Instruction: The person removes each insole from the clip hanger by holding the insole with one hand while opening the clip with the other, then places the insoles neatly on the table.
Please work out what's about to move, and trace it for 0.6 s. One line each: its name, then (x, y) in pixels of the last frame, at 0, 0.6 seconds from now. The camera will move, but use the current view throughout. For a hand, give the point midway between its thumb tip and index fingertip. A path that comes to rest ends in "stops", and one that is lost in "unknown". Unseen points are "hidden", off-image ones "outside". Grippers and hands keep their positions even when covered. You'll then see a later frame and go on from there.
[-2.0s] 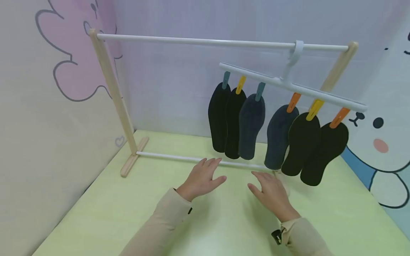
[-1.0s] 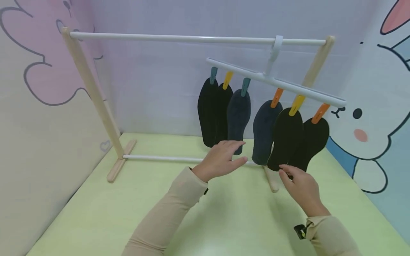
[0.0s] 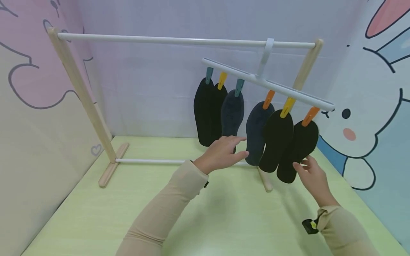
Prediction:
black insole: (299, 151) (285, 155)
right hand: (298, 157) (282, 161)

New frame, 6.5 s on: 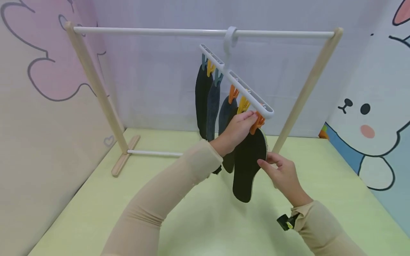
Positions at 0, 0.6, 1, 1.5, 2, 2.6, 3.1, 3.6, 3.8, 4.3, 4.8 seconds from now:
white clip hanger with colored clips: (231, 77) (231, 77) (231, 77) (229, 77) (231, 77) (225, 77) (219, 76) (219, 76) (219, 76) (218, 77) (212, 75)

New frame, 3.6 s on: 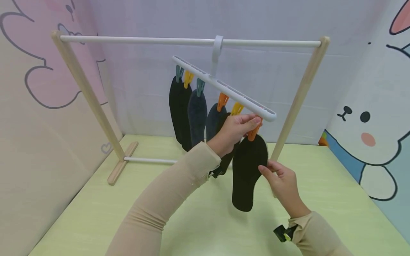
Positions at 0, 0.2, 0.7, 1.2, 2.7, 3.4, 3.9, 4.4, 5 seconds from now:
black insole: (247, 171) (248, 171) (249, 172) (248, 172) (248, 177) (250, 179) (256, 181) (262, 182) (267, 184)
white clip hanger with colored clips: (217, 84) (217, 84) (217, 84) (210, 82) (200, 82) stops
left hand: (261, 120) (261, 120) (261, 118) (256, 115) (251, 117) stops
right hand: (258, 166) (258, 166) (259, 166) (257, 167) (257, 170) (260, 173) (265, 173) (271, 172) (277, 175)

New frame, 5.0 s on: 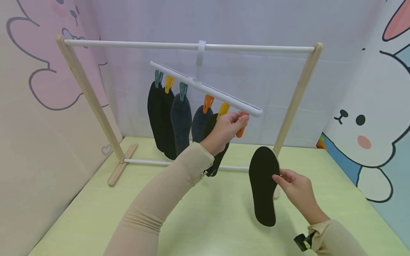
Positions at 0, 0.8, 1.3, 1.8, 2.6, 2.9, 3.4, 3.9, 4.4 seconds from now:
black insole: (264, 185) (271, 187) (274, 188) (278, 191) (281, 194) (282, 196) (284, 200) (287, 203) (290, 204)
right hand: (273, 176) (280, 178) (283, 180) (288, 182) (291, 185) (293, 186) (295, 189) (298, 192) (300, 193)

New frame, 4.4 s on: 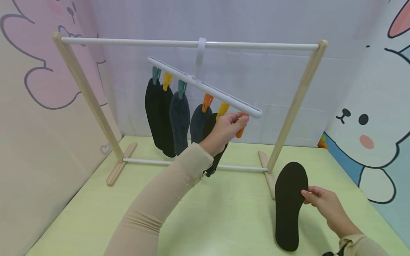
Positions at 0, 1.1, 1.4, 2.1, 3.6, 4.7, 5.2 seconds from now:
black insole: (290, 205) (291, 209) (291, 211) (291, 212) (290, 215) (289, 216) (289, 218)
right hand: (300, 194) (301, 197) (300, 199) (301, 200) (301, 203) (300, 204) (299, 206)

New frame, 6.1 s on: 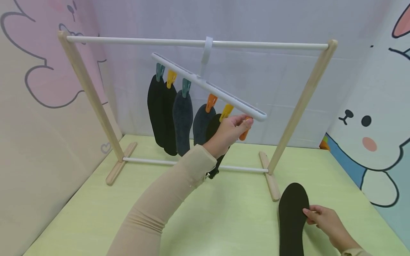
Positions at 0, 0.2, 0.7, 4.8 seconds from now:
white clip hanger with colored clips: (202, 83) (202, 83) (202, 82) (194, 84)

